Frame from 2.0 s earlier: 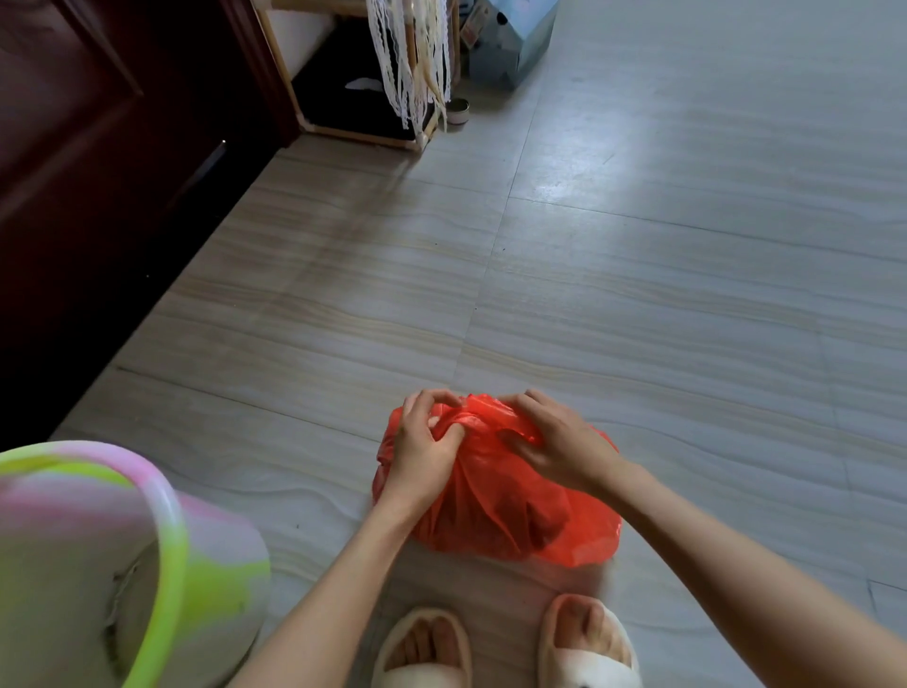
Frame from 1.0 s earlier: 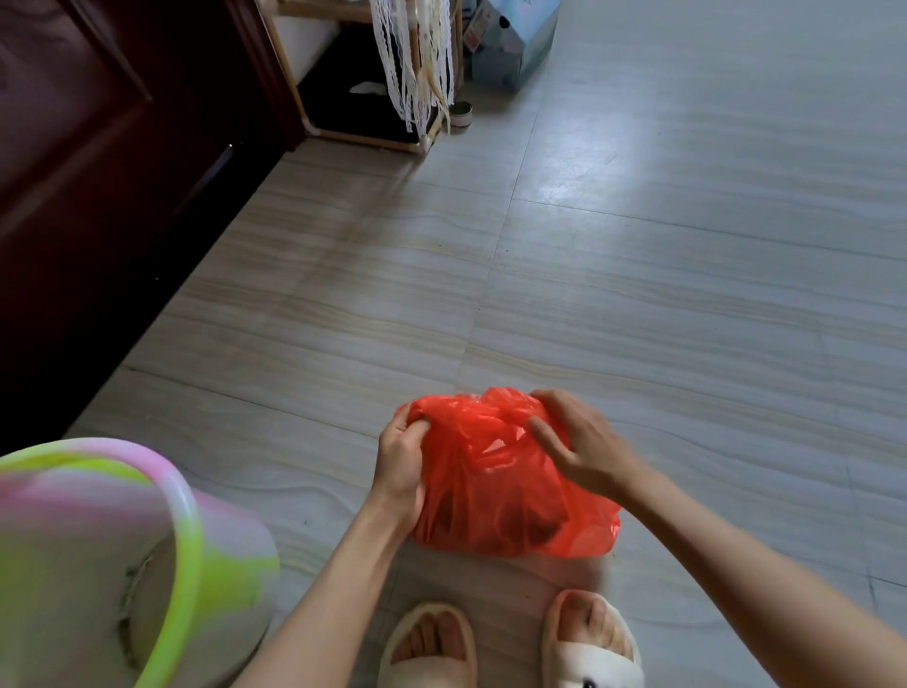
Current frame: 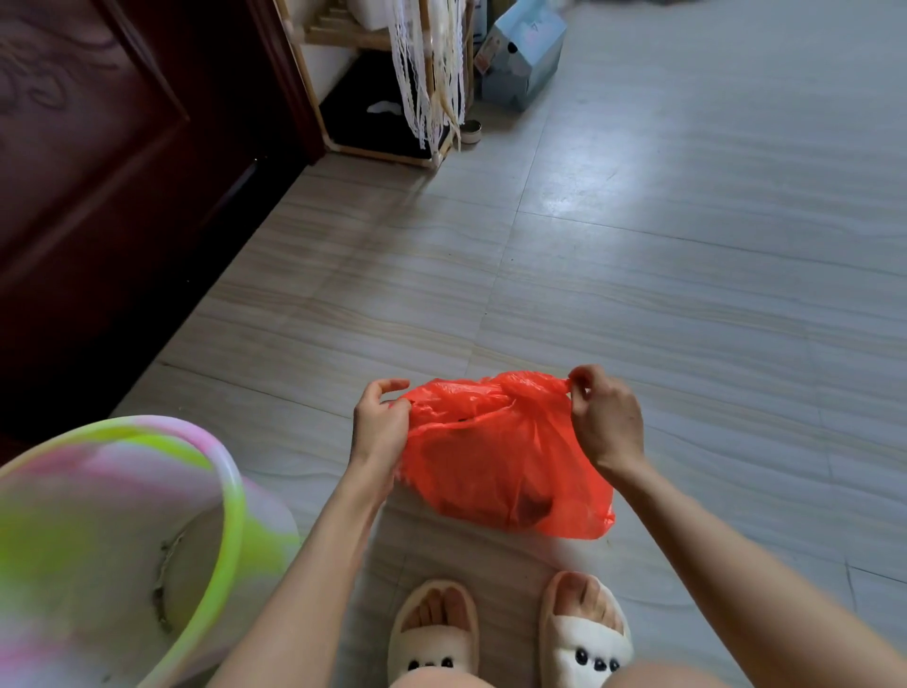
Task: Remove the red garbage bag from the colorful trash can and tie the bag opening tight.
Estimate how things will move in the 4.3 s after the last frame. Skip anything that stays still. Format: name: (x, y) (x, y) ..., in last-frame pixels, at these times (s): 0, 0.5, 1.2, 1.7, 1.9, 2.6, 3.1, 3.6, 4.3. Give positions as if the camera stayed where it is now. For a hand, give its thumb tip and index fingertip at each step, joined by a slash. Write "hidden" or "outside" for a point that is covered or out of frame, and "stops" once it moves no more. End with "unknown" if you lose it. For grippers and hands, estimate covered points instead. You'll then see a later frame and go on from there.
red plastic garbage bag: (505, 454) (511, 457) (508, 459) (506, 449) (512, 453) (511, 446) (512, 436) (503, 472) (522, 476)
left hand: (404, 406)/(411, 384) (440, 369)/(446, 363) (475, 383)/(456, 330) (478, 350)/(480, 382) (530, 386)/(517, 376) (443, 382)/(455, 383) (501, 365)/(491, 367) (496, 388)/(515, 395) (494, 421)/(482, 398)
right hand: (575, 379)/(570, 376) (548, 379)/(557, 346) (537, 407)/(523, 358) (527, 392)/(519, 384) (536, 381)/(531, 362) (602, 376)/(588, 366) (550, 386)/(545, 393) (550, 437)/(542, 419) (560, 402)/(542, 412)

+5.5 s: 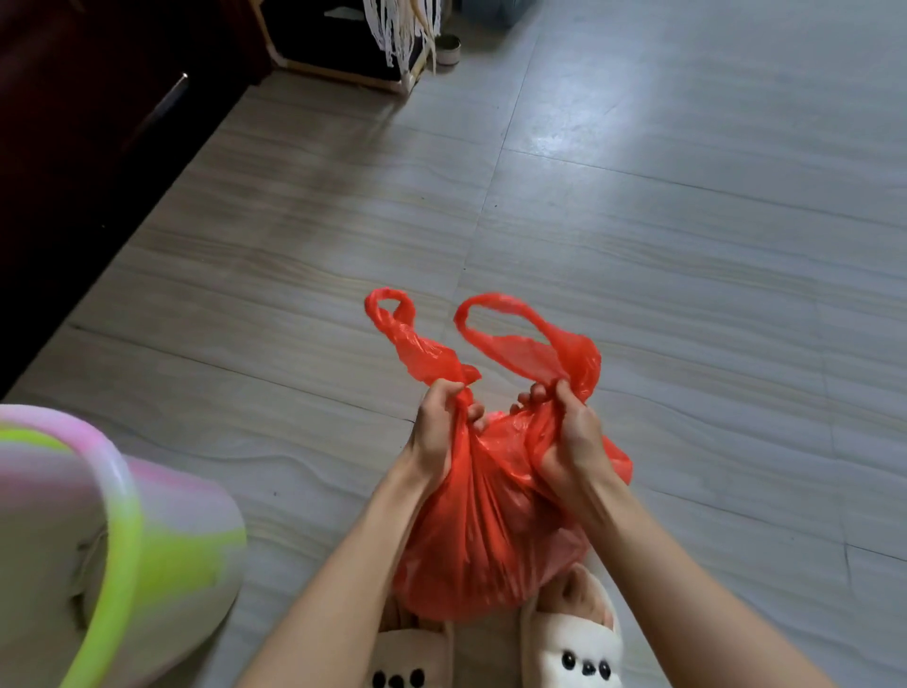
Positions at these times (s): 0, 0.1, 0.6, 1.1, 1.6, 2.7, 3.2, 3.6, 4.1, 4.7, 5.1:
red plastic garbage bag: (496, 511) (502, 517) (503, 504) (501, 499) (503, 506) (498, 512) (490, 511) (487, 508) (490, 502) (490, 502) (490, 482)
left hand: (460, 383)/(462, 395) (454, 380)/(465, 395) (521, 433)/(528, 430) (454, 385)/(478, 429) (455, 394)/(486, 416) (448, 388)/(482, 410) (485, 420)/(483, 430) (476, 444)/(491, 432) (483, 473)/(508, 419) (480, 430)/(474, 408) (470, 428)/(481, 387)
right hand: (550, 374)/(546, 383) (549, 372)/(550, 379) (514, 404)/(504, 378) (486, 422)/(480, 377) (501, 417)/(492, 423) (506, 435)/(498, 422) (511, 472)/(481, 459) (523, 412)/(507, 407) (476, 432)/(476, 419) (528, 415)/(510, 416) (538, 406)/(527, 413)

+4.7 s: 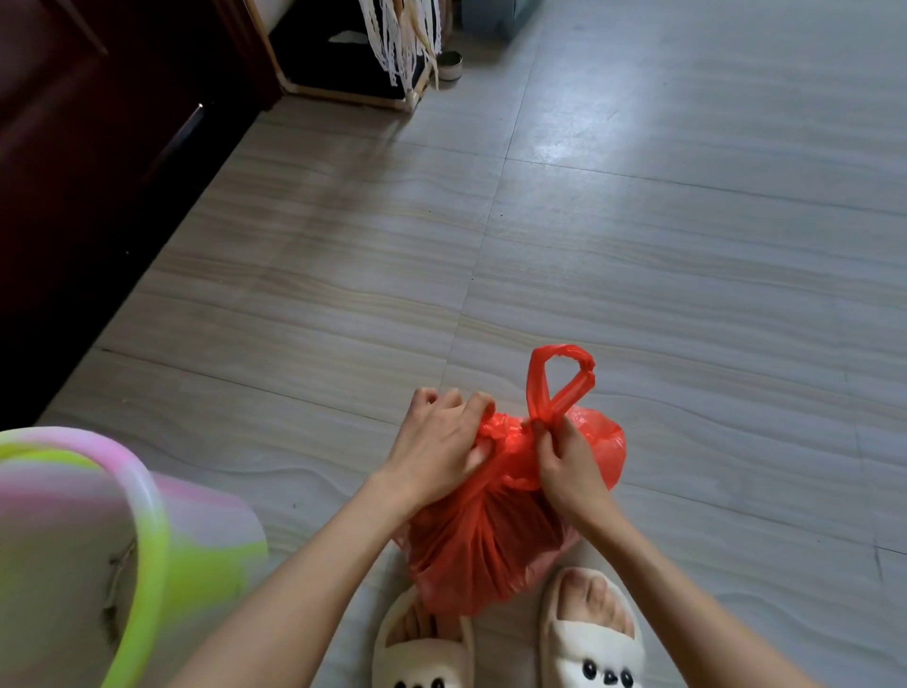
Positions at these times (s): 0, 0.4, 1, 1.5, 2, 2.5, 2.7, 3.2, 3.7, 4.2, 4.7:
red plastic garbage bag: (503, 511) (502, 491) (507, 472) (506, 473) (507, 460) (495, 434) (485, 437) (499, 434) (484, 437) (490, 429) (484, 452)
left hand: (490, 439)/(484, 417) (480, 438)/(490, 397) (479, 409)/(472, 402) (465, 402)/(474, 395) (478, 400)/(478, 404) (404, 413)/(387, 427) (388, 426)/(370, 450) (437, 383)/(458, 401) (475, 381)/(449, 312) (478, 414)/(454, 390) (490, 391)/(473, 364)
right hand: (538, 422)/(520, 424) (548, 413)/(537, 421) (549, 407)/(542, 412) (546, 396)/(538, 404) (566, 388)/(552, 387) (611, 383)/(587, 378) (623, 386)/(604, 382) (606, 329)/(593, 339) (583, 364)/(568, 366) (571, 365)/(553, 381) (567, 400)/(560, 403)

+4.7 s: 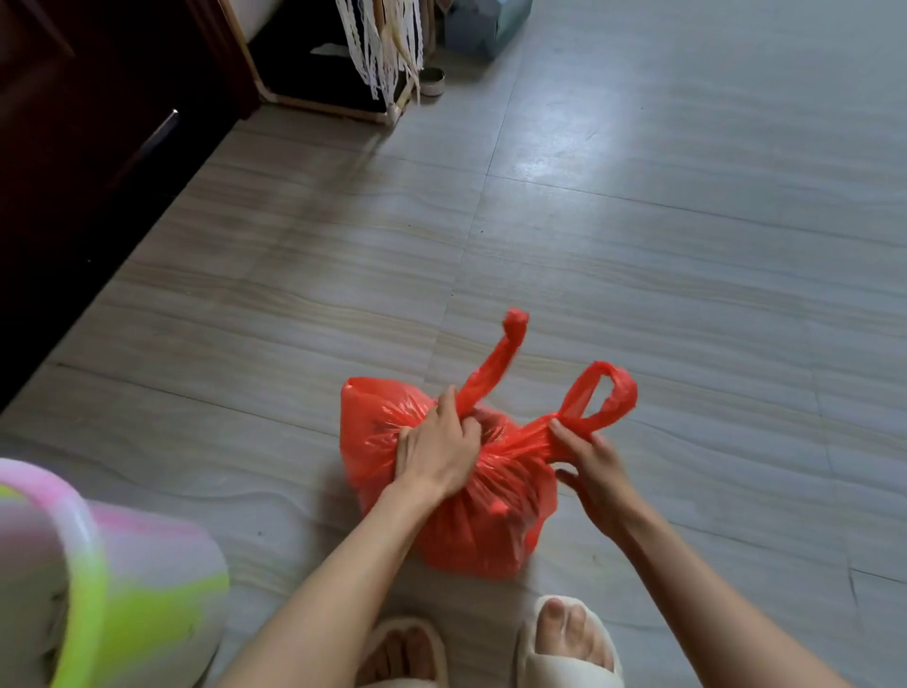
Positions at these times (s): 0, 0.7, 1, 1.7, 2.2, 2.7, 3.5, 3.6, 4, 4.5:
red plastic garbage bag: (461, 478) (453, 490) (449, 495) (457, 491) (453, 458) (430, 459) (429, 484) (429, 487) (430, 495) (442, 498)
left hand: (467, 414)/(451, 384) (471, 412)/(461, 426) (481, 417)/(468, 447) (437, 407)/(466, 410) (473, 438)/(477, 423) (436, 448)/(442, 412) (419, 448)/(435, 427) (425, 457)/(442, 433) (436, 459)/(450, 454) (423, 430)/(441, 435)
right hand: (546, 423)/(539, 426) (528, 432)/(528, 386) (526, 417)/(531, 429) (491, 443)/(496, 473) (519, 459)/(509, 452) (473, 462)/(472, 447) (476, 483)/(473, 462) (471, 468)/(472, 454) (484, 458)/(467, 447) (542, 375)/(469, 402)

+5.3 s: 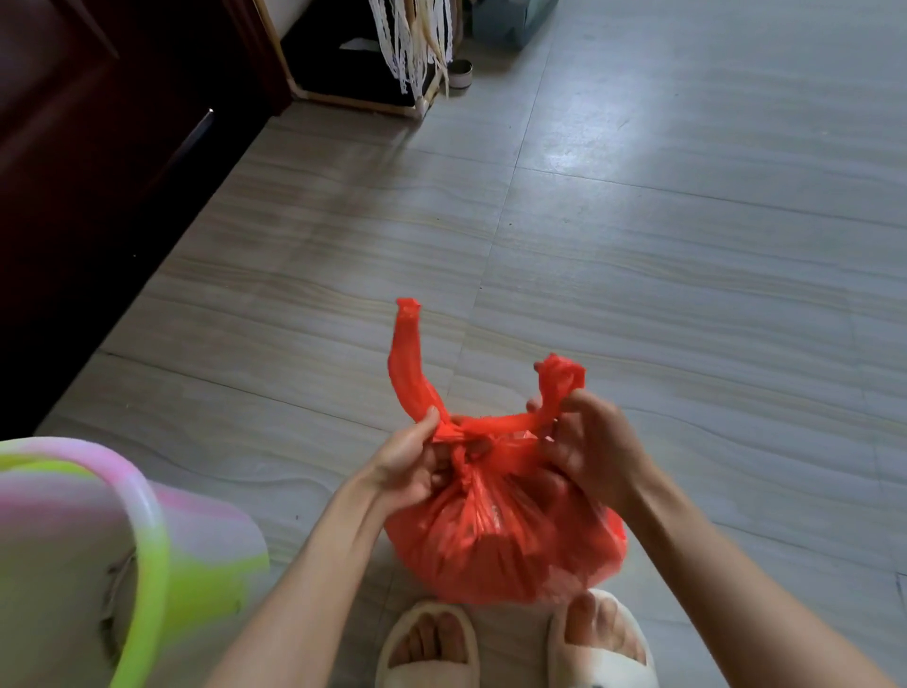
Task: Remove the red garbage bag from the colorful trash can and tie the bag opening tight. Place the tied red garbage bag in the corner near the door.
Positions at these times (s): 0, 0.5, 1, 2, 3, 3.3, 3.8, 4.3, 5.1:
red plastic garbage bag: (503, 514) (485, 446) (464, 468) (453, 460) (469, 470) (473, 463) (482, 480) (458, 425) hidden
left hand: (438, 409)/(474, 425) (467, 412)/(476, 404) (480, 447)/(488, 431) (447, 450)/(464, 424) (473, 437)/(472, 435) (468, 422)/(462, 430) (448, 434)/(429, 471) (439, 384)/(456, 386) unknown
right hand: (541, 400)/(527, 383) (528, 441)/(524, 462) (538, 410)/(514, 397) (495, 425)/(492, 449) (536, 432)/(534, 425) (526, 427)/(528, 411) (578, 400)/(578, 416) (503, 461)/(475, 375) unknown

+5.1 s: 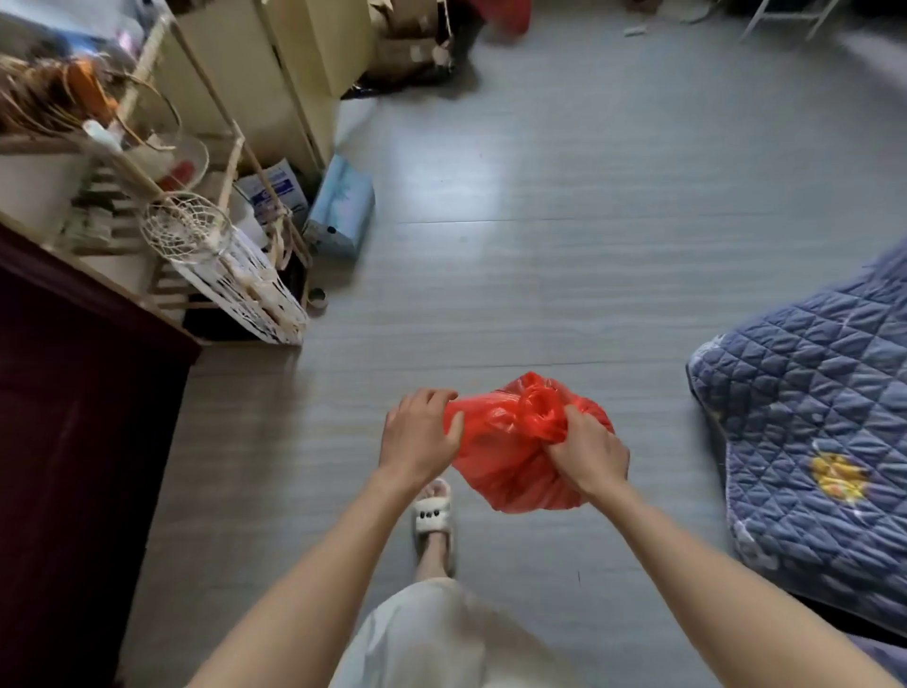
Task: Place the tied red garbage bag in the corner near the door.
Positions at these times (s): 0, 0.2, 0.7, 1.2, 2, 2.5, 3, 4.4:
red plastic garbage bag: (527, 445) (552, 334) (720, 89) outside outside outside outside outside
left hand: (458, 408)/(453, 388) (500, 291)/(495, 278) (685, 53)/(687, 45) outside outside outside outside outside
right hand: (549, 428)/(558, 417) (579, 315)/(590, 306) (750, 90)/(761, 98) outside outside outside outside outside

